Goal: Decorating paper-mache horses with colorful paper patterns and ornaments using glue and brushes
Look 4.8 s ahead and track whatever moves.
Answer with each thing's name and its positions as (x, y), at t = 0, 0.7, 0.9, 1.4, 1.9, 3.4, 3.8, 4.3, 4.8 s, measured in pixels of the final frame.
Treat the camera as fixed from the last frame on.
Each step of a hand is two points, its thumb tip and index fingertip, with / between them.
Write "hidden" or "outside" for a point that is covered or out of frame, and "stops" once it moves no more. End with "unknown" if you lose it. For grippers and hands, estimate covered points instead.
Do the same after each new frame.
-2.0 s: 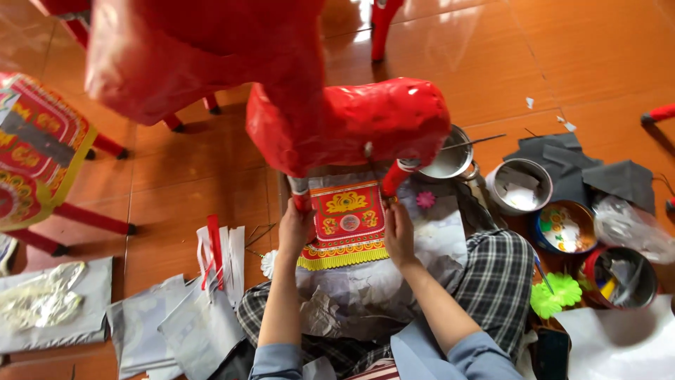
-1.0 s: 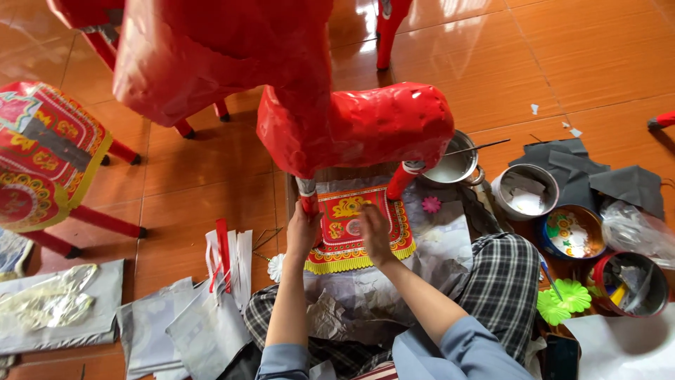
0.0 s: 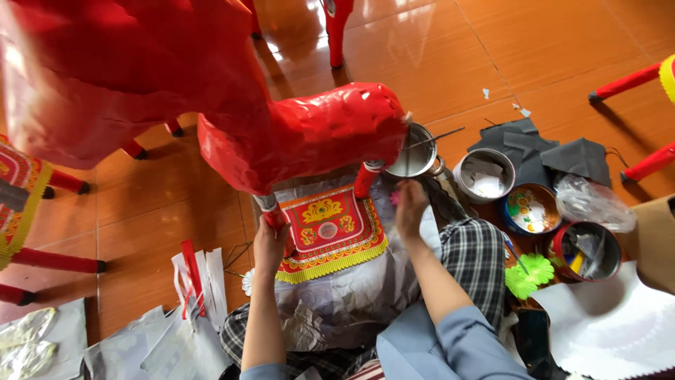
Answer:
wooden glue brush: hidden (414, 146) (402, 183) (432, 214) (331, 216) hidden hidden (429, 166) (429, 166)
left hand: (291, 226)/(275, 224) (291, 225)/(274, 227) (296, 244)/(279, 242) (338, 278)/(324, 259) (337, 281)/(328, 266) (329, 283)/(327, 266) (324, 285)/(325, 266) (323, 284)/(324, 265) (330, 285)/(325, 265)
right hand: (403, 188)/(395, 191) (422, 173)/(423, 174) (414, 200)/(415, 197) (438, 219)/(430, 212) (352, 236)/(344, 225) (410, 250)/(404, 246) (426, 161)/(429, 161) (418, 201)/(416, 196) (441, 206)/(442, 200)

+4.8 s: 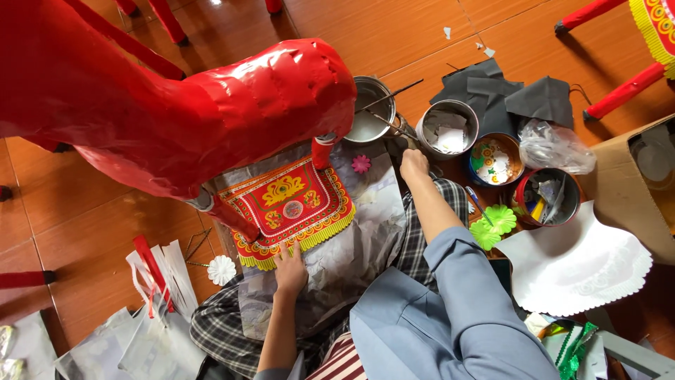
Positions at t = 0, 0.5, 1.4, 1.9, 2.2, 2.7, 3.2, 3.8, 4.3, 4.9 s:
grey scalloped paper cutout: hidden hidden hidden (299, 248) (296, 248) (291, 242) (294, 239) (313, 233) (281, 211) (303, 223)
grey scalloped paper cutout: hidden hidden hidden hidden hidden hidden hidden (245, 262) (208, 269) (208, 269)
left hand: (302, 261)/(295, 241) (304, 259)/(296, 242) (307, 254)/(300, 241) (293, 245)/(297, 244) (281, 246)/(294, 235) (290, 241)/(290, 229) (296, 247)/(284, 231) (228, 266)/(226, 257) (274, 232)/(274, 219) (288, 207)/(289, 190)
right hand: (408, 167)/(408, 160) (415, 161)/(416, 159) (396, 175)/(400, 173) (334, 183)/(329, 178) (327, 164)/(323, 148) (287, 244)/(287, 236) (293, 236)/(295, 238) (308, 231)/(310, 217) (279, 208)/(281, 197) (295, 209)/(301, 206)

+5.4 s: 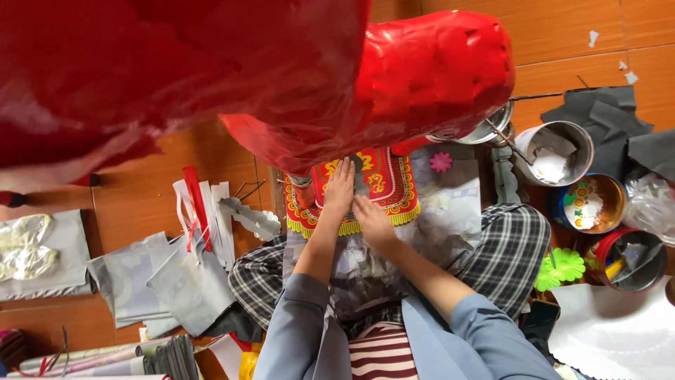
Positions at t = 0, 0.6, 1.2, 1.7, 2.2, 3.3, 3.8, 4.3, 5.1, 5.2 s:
red and yellow fringed paper saddle: (356, 190) (356, 190) (345, 204) (335, 198) (335, 202) (348, 192) (348, 193) (348, 192) (398, 243) (402, 242)
left hand: (353, 189)/(352, 162) (358, 172)/(353, 155) (362, 240)/(363, 233) (348, 253)/(348, 238) (361, 248)/(360, 230) (365, 258)/(364, 242) (364, 260)/(364, 245) (362, 261)/(362, 247) (384, 217)/(376, 198) (396, 216)/(392, 210)
right hand: (363, 214)/(355, 201) (363, 216)/(367, 211) (386, 199)/(393, 173) (376, 190)/(389, 165) (389, 184)/(398, 172) (402, 189)/(406, 189) (401, 190)/(403, 184) (395, 186)/(397, 183) (440, 252)/(429, 235) (449, 244)/(441, 217)

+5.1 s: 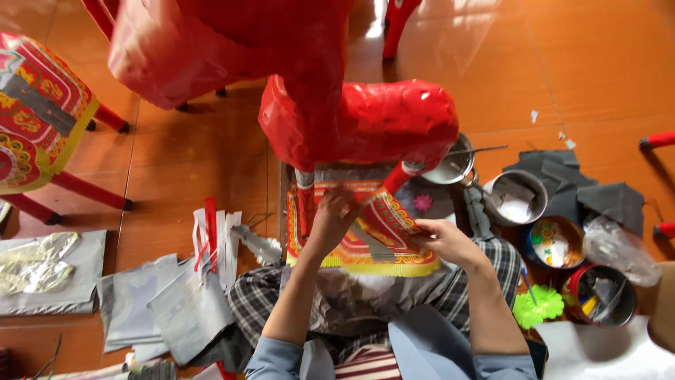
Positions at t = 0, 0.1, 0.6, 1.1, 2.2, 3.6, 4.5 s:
red and yellow fringed paper saddle: (374, 232) (377, 231) (388, 216) (416, 212) (374, 178) (374, 176) (368, 179)
left hand: (364, 212)/(358, 197) (374, 213)/(371, 209) (331, 214)/(327, 194) (348, 203)/(344, 194) (313, 163)/(300, 168) (414, 122)/(396, 102) (426, 119)/(412, 84)
right hand: (410, 245)/(401, 230) (415, 235)/(408, 213) (445, 179)/(448, 174) (487, 183)/(494, 177) (449, 144)/(448, 148) (460, 144)/(460, 147) (464, 165)/(463, 157)

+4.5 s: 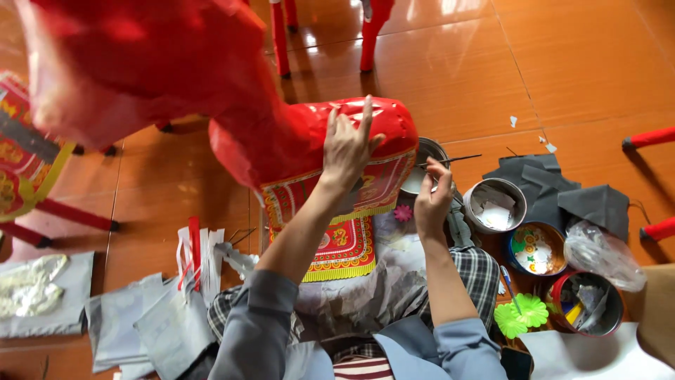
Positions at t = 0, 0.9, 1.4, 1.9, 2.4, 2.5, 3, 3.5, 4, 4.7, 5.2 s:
folded white paper strip: hidden hidden hidden hidden (223, 268) (208, 267) (256, 209) (262, 155) (244, 141) (242, 142) (190, 183)
left hand: (385, 134)/(368, 100) (284, 179)/(218, 138) (278, 180)/(211, 133) (186, 247)/(183, 253) (218, 237)/(214, 229) (200, 231)/(200, 222) (217, 232)/(210, 225) (161, 163)/(48, 112) (157, 93)/(18, 3) (159, 88)/(4, 7) (167, 121)/(90, 83)
right hand: (430, 177)/(427, 169) (325, 169)/(314, 117) (326, 166)/(322, 115) (379, 237)/(376, 234) (377, 252)/(372, 247) (369, 254)/(364, 250) (214, 236)/(208, 226) (184, 114)/(188, 115) (166, 87)/(173, 88) (160, 87)/(171, 76) (344, 135)/(344, 126)

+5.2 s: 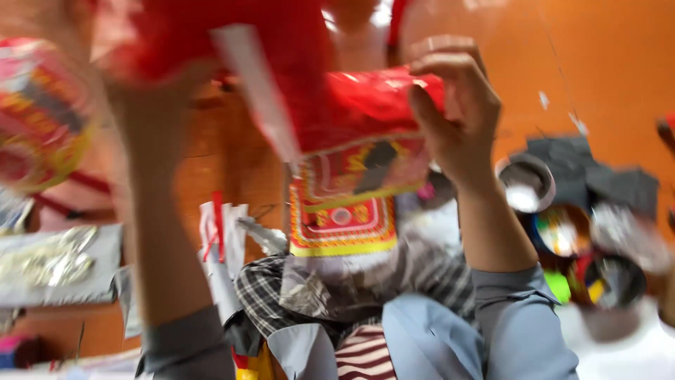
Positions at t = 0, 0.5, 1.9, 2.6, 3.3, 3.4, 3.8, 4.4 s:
small pale paper ornament: hidden hidden hidden (533, 180) (502, 191) (503, 193) (505, 197) (487, 209)
left hand: (215, 77)/(143, 31) (340, 237)/(342, 226) (359, 249)/(358, 237) (365, 248)/(364, 236) (361, 254)/(359, 239) (360, 255)/(359, 240) (363, 260)/(360, 243) (414, 249)/(411, 227)
right hand: (418, 85)/(415, 77) (570, 267)/(565, 274) (526, 179)/(523, 179) (548, 173)/(547, 168) (511, 196)/(506, 194) (513, 196)/(506, 195) (516, 205)/(509, 207) (505, 204)/(508, 202)

